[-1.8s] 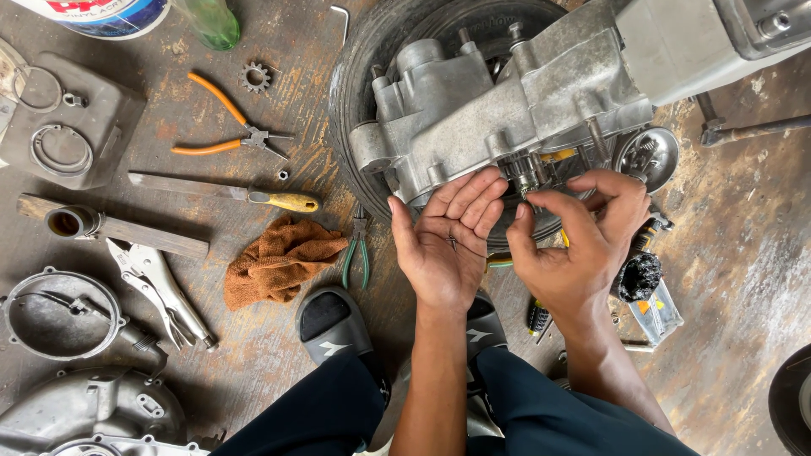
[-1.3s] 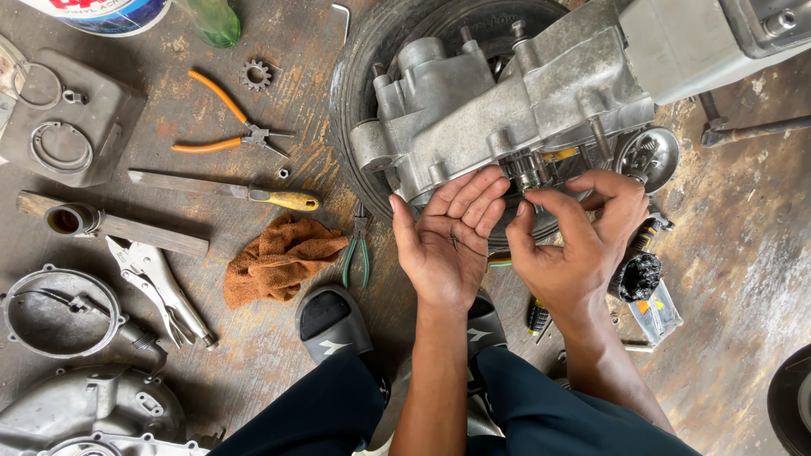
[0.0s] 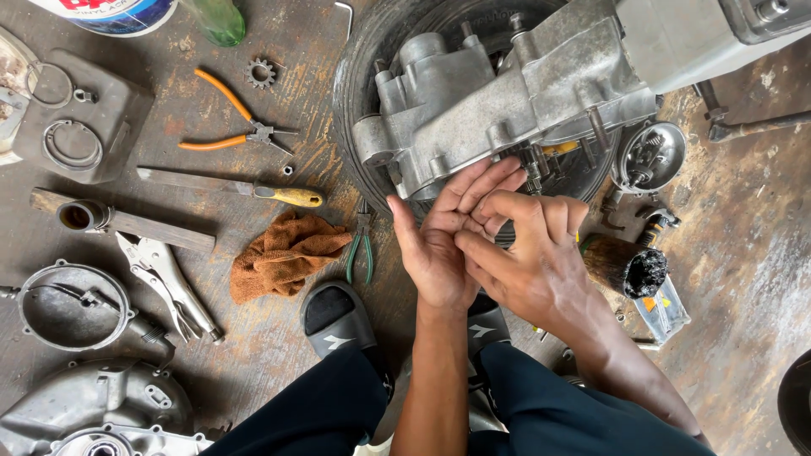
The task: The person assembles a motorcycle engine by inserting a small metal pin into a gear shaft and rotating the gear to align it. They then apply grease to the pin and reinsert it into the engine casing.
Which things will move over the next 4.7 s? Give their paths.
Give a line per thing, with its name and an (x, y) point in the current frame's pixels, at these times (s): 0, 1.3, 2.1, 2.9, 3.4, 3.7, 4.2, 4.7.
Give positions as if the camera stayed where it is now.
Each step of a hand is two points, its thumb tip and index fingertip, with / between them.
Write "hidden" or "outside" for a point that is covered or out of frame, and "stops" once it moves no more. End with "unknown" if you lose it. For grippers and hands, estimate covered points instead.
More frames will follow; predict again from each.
small metal pin: hidden (450, 240) (451, 243) (460, 234) (509, 207) (541, 190) (531, 185) (527, 187)
left hand: (388, 204)/(489, 164) (379, 201)/(467, 171) (381, 200)/(469, 170) (385, 202)/(482, 162) (382, 201)/(478, 163) (374, 203)/(461, 171) stops
right hand: (465, 247)/(459, 233) (537, 202)/(539, 188) (540, 215)/(532, 190) (477, 242)/(469, 228) (497, 238)/(500, 239) (541, 199)/(548, 190) (536, 193)/(537, 184) (538, 193)/(534, 188)

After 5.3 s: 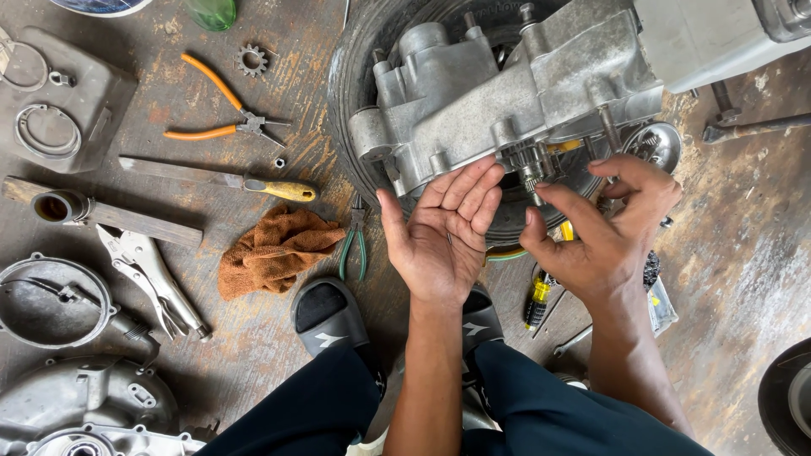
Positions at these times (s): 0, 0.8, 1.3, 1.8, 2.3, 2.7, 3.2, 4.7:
left hand: (378, 195)/(465, 169) (413, 185)/(472, 165) (413, 185)/(472, 165) (412, 183)/(475, 161) (422, 182)/(473, 161) (466, 183)/(489, 169) (503, 195)/(510, 176) (506, 192)/(511, 179)
right hand: (537, 201)/(542, 189) (540, 206)/(550, 185) (543, 191)/(543, 183) (546, 184)/(545, 179) (576, 186)/(571, 178) (549, 200)/(548, 187) (547, 204)/(542, 187) (542, 195)/(544, 188)

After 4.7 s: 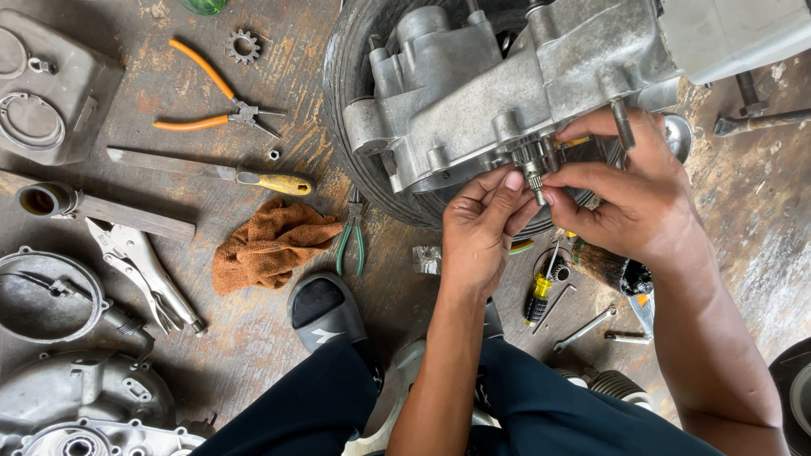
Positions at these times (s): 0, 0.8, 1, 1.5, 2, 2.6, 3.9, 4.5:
right hand: (549, 189)/(552, 181) (549, 185)/(551, 180) (550, 185)/(550, 181) (555, 194)/(564, 183) (546, 193)/(549, 194) (545, 195)/(551, 192) (696, 257)/(678, 231) (699, 239)/(685, 217)

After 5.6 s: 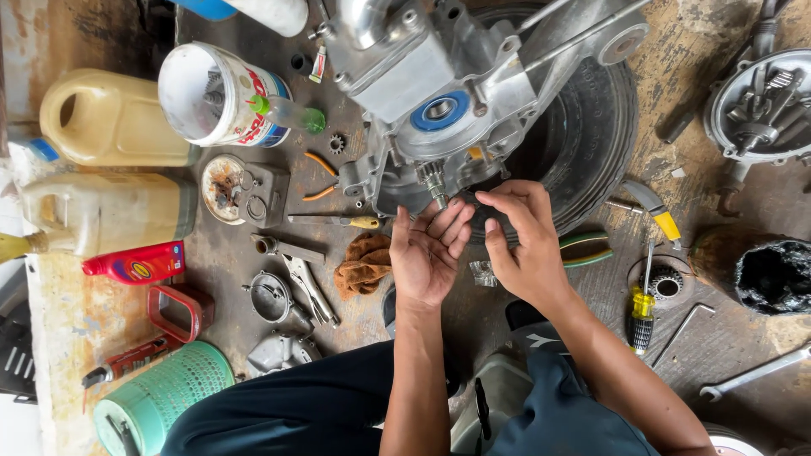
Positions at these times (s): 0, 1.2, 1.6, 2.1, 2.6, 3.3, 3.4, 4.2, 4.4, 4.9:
steel gear on splined shaft: (431, 174) (431, 174) (431, 174) (431, 174) (430, 174) (421, 181) (421, 182) (413, 182) (414, 182) (403, 187)
left hand: (396, 208)/(439, 202) (360, 227)/(411, 200) (356, 225)/(406, 196) (352, 223)/(400, 194) stops
right hand: (492, 221)/(477, 195) (480, 216)/(458, 181) (467, 221)/(444, 189) (423, 235)/(412, 194) (416, 234)/(407, 199) (410, 238)/(413, 206) (412, 242)/(414, 211) (425, 228)/(413, 189) (423, 228)/(414, 191) (414, 229)/(406, 194)

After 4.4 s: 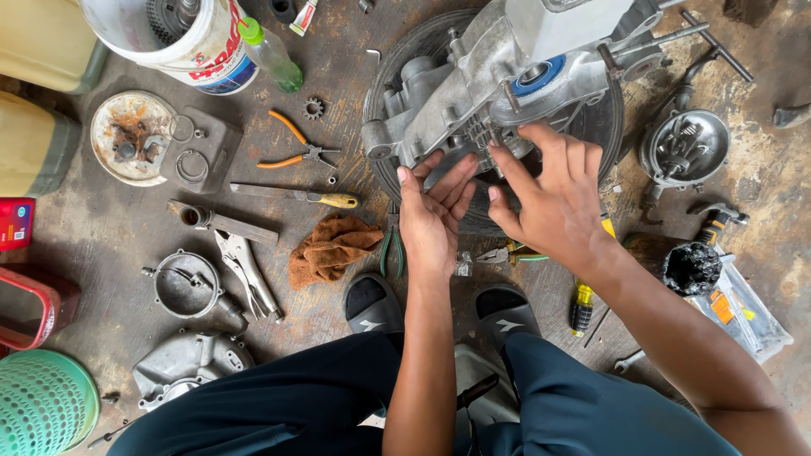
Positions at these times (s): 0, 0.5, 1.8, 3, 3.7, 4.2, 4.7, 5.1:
left hand: (396, 172)/(440, 153) (394, 173)/(439, 155) (392, 172)/(436, 155) (397, 174)/(439, 160) (395, 175)/(443, 160) (373, 179)/(454, 148) (377, 189)/(447, 154) (403, 183)/(474, 165)
right hand: (494, 185)/(493, 143) (490, 184)/(487, 145) (547, 141)/(482, 161) (553, 172)/(510, 153) (536, 194)/(513, 151) (484, 234)/(484, 191) (439, 233)/(428, 201) (465, 240)/(474, 209)

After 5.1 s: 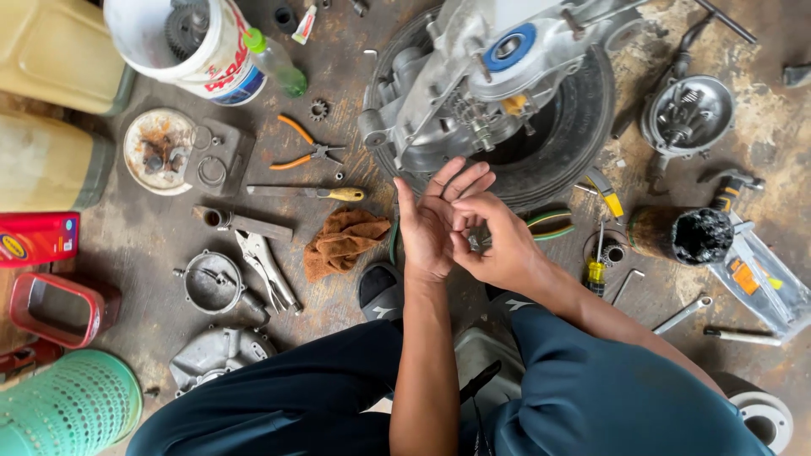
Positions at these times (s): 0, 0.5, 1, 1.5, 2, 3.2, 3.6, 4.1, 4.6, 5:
orange cloth rag: (342, 243) (342, 243) (342, 243) (342, 243) (342, 243) (361, 218) (362, 225) (360, 224) (354, 227) (324, 225)
left hand: (392, 182)/(460, 160) (485, 172)/(530, 171) (573, 180)/(597, 185) (606, 174)/(623, 181) (575, 173)/(588, 179) (243, 256)/(343, 226) (228, 262)/(319, 206) (298, 224)/(322, 187) (318, 217)/(339, 217) (367, 197)/(362, 200)
right hand: (452, 232)/(455, 200) (589, 214)/(619, 181) (701, 140)/(736, 119) (680, 144)/(701, 123) (685, 136)/(689, 122) (353, 224)/(357, 214) (354, 242)/(366, 233) (342, 237)/(340, 226) (358, 243)/(350, 246) (411, 235)/(406, 225)

